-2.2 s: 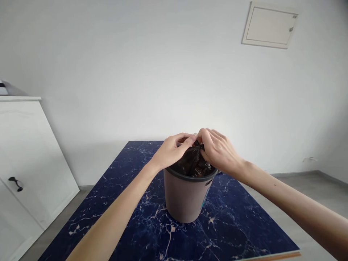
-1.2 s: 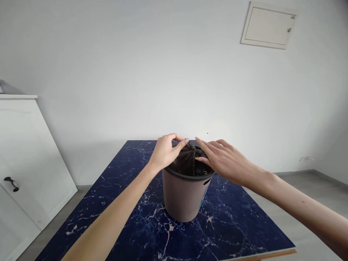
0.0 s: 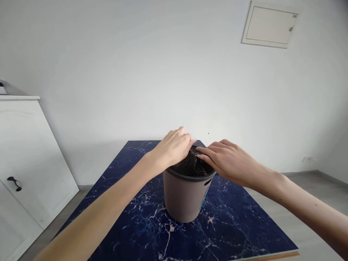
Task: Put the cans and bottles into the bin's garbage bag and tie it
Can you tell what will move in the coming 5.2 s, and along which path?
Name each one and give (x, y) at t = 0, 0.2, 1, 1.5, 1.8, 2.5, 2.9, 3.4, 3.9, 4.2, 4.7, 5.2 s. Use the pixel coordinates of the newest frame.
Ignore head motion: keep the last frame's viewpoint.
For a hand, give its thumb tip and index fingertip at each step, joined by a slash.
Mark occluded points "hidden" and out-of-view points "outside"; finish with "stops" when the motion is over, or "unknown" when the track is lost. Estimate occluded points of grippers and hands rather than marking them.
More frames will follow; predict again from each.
mauve plastic trash bin: (187, 186) (187, 186) (187, 186) (187, 186) (187, 186) (187, 186) (185, 185) (181, 192) (181, 191) (180, 189) (176, 198) (183, 203)
filled black garbage bag: (190, 165) (189, 164) (188, 162) (185, 162) (184, 163) (180, 162) (182, 155) (174, 165) (174, 166) (175, 161) (170, 174) (177, 177)
left hand: (196, 141)/(192, 149) (200, 144)/(189, 154) (178, 145)/(169, 148) (174, 147)/(165, 150) (172, 146)/(168, 152) (149, 181)/(147, 190) (150, 185)/(148, 195) (151, 186)/(148, 195) (152, 187)/(149, 196) (152, 187)/(149, 195) (148, 163)/(155, 165) (156, 162)/(159, 158)
right hand: (201, 157)/(199, 155) (201, 157)/(197, 154) (208, 162)/(198, 153) (208, 163)/(199, 157) (195, 166)/(190, 155) (188, 163)/(192, 167) (191, 151)/(192, 154) (184, 167)/(187, 170) (181, 163)/(183, 167) (180, 157)/(181, 160) (181, 176)/(182, 179) (193, 172)/(193, 174)

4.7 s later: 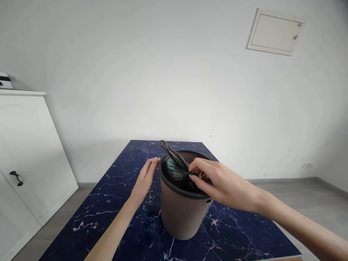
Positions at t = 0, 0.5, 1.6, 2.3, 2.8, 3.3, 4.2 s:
mauve plastic trash bin: (185, 198) (191, 204) (195, 206) (198, 201) (199, 200) (199, 199) (186, 186)
filled black garbage bag: (182, 174) (189, 177) (197, 171) (252, 122) (295, 183) (259, 193) (243, 198)
left hand: (157, 162)/(162, 165) (166, 161)/(168, 158) (166, 162)/(168, 156) (167, 162)/(174, 155) (193, 198)/(195, 192) (202, 208)/(196, 192) (187, 187)/(181, 177)
right hand: (193, 176)/(194, 179) (205, 173)/(205, 175) (215, 156)/(215, 155) (307, 81)/(312, 86) (320, 149)/(347, 150) (287, 183)/(293, 185) (269, 198)/(268, 204)

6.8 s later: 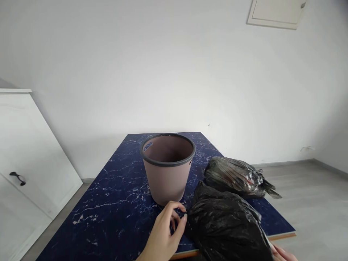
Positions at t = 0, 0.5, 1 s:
empty black garbage bag: (227, 225) (224, 231) (174, 227)
left hand: (185, 217)/(185, 211) (187, 222)/(191, 226) (128, 207)/(125, 213)

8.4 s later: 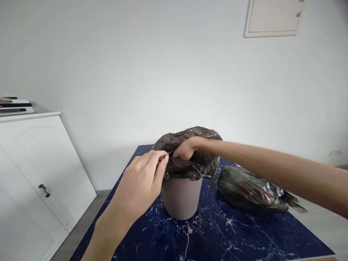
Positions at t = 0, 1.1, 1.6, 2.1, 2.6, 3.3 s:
empty black garbage bag: (188, 154) (188, 165) (182, 158) (183, 162) (184, 164) (180, 165)
left hand: (166, 160)/(169, 157) (169, 170)/(166, 166) (163, 147)/(161, 144) (177, 158)/(181, 154) (180, 175)/(178, 174) (171, 149)/(169, 140)
right hand: (170, 164)/(167, 160) (201, 169)/(192, 160) (199, 147)/(193, 145) (195, 152)/(186, 155) (184, 170)/(183, 167) (193, 144)/(187, 134)

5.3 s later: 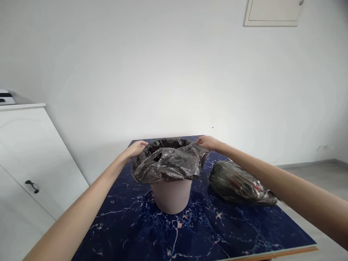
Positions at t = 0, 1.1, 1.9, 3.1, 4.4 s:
mauve plastic trash bin: (171, 186) (171, 186) (172, 183) (214, 150) (215, 150)
empty black garbage bag: (170, 160) (173, 166) (172, 169) (217, 141) (218, 140)
left hand: (152, 140)/(149, 142) (168, 198)/(169, 195) (135, 156)/(146, 146) (150, 187)/(152, 189) (157, 182)/(156, 175)
right hand: (193, 143)/(193, 144) (208, 184)/(207, 186) (188, 146)/(193, 144) (232, 132)/(235, 130) (182, 207)/(182, 215)

